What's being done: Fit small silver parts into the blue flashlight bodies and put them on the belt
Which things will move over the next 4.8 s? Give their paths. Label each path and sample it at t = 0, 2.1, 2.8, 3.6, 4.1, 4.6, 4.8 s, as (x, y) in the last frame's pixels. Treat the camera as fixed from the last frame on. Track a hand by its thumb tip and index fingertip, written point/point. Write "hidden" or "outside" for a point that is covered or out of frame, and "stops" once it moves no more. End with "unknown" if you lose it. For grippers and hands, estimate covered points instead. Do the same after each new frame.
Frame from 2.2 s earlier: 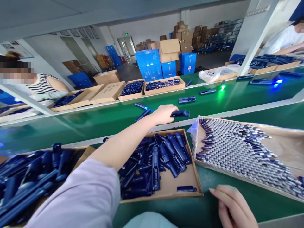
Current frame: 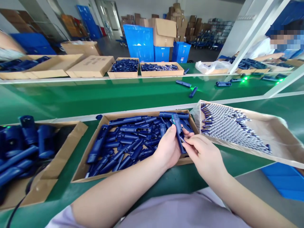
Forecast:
blue flashlight body: (180, 134) (184, 142) (183, 143) stops
small silver battery: hidden (204, 121) (181, 143) hidden hidden hidden hidden
left hand: (175, 125)/(182, 127) (184, 129)/(191, 138) (185, 131)/(186, 136) stops
right hand: (187, 145)/(185, 145) (204, 124)/(201, 126) (195, 156)/(181, 149) (202, 105)/(201, 104) (202, 104)/(201, 104) (201, 103)/(201, 102) (201, 104)/(200, 102)

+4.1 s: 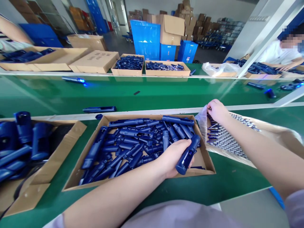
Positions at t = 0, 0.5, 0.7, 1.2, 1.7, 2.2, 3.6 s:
blue flashlight body: (188, 155) (188, 155) (188, 155) (189, 155) (188, 154) (187, 152) (192, 160)
small silver battery: hidden hidden hidden hidden (245, 107) (261, 133) hidden
left hand: (190, 139)/(192, 147) (191, 139)/(192, 147) (191, 139)/(193, 146) (192, 140)/(193, 147) (191, 139)/(193, 147) (192, 138)/(192, 147) (199, 148)/(200, 156)
right hand: (209, 109)/(207, 109) (208, 108)/(208, 107) (207, 110)/(206, 106) (207, 109)/(205, 106) (247, 106)/(247, 102) (262, 138)/(261, 134) (198, 176)/(188, 170)

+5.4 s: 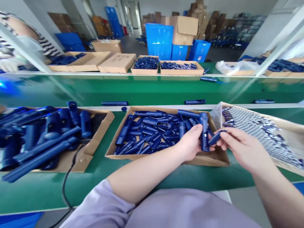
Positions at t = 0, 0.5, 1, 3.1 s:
blue flashlight body: (204, 132) (207, 132) (208, 133) (153, 81)
blue battery cover: (215, 137) (207, 142) (205, 142) hidden
left hand: (203, 125)/(209, 129) (206, 126)/(213, 133) (206, 126)/(211, 133) (196, 111)/(203, 112)
right hand: (220, 135)/(216, 136) (211, 141)/(208, 135) (211, 139)/(207, 135) (286, 120)/(291, 128)

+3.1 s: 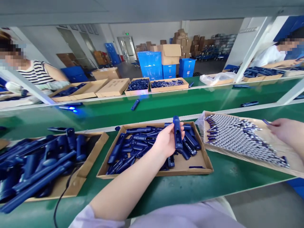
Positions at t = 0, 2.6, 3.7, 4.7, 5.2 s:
blue flashlight body: (178, 133) (186, 156) (184, 152) (181, 155) (181, 150)
left hand: (176, 123)/(182, 123) (197, 147)/(200, 152) (196, 145)/(200, 151) (199, 147)/(201, 151) unknown
right hand: (256, 121)/(263, 127) (215, 135)/(210, 134) (210, 128)/(204, 129) (199, 163)/(189, 156) (156, 151)/(159, 152)

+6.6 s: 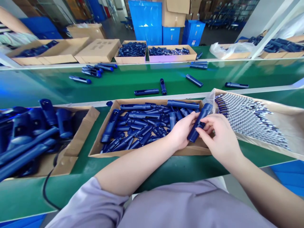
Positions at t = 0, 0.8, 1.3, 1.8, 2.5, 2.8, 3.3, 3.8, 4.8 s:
blue flashlight body: (200, 123) (179, 68) (160, 68) stops
blue flashlight body: (146, 92) (146, 92) (186, 87) (192, 107) (188, 115) (186, 115) (187, 116) (191, 120) (193, 121)
small silver battery: hidden hidden hidden hidden (197, 121) (190, 123) hidden hidden hidden
left hand: (197, 112)/(208, 115) (172, 80)/(169, 82) (176, 93)/(177, 89) (198, 111)/(192, 111) (187, 110)/(191, 112) (187, 110)/(188, 113) (187, 109)/(191, 115) (194, 114)/(196, 119) (191, 114)/(198, 117)
right hand: (200, 127)/(200, 121) (230, 156)/(228, 149) (229, 156)/(225, 149) (213, 107)/(213, 112) (202, 126)/(200, 125) (196, 127)/(193, 124) (217, 102)/(217, 105) (214, 108)/(214, 111) (217, 98)/(215, 99)

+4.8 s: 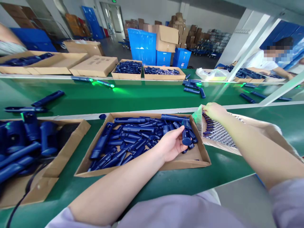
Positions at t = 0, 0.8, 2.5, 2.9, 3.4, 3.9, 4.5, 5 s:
blue flashlight body: (186, 135) (186, 135) hidden (189, 130) (189, 130) (186, 132) (170, 106) (167, 109)
blue flashlight body: (26, 110) (26, 110) (26, 110) (26, 110) (26, 110) (26, 110) (181, 103) (187, 92)
right hand: (205, 113)/(204, 114) (204, 116)/(202, 116) (131, 137)/(132, 138) (194, 132)/(193, 125) (196, 135)/(196, 132) (196, 133)/(197, 118) (183, 105)/(182, 103) (186, 97)/(188, 96)

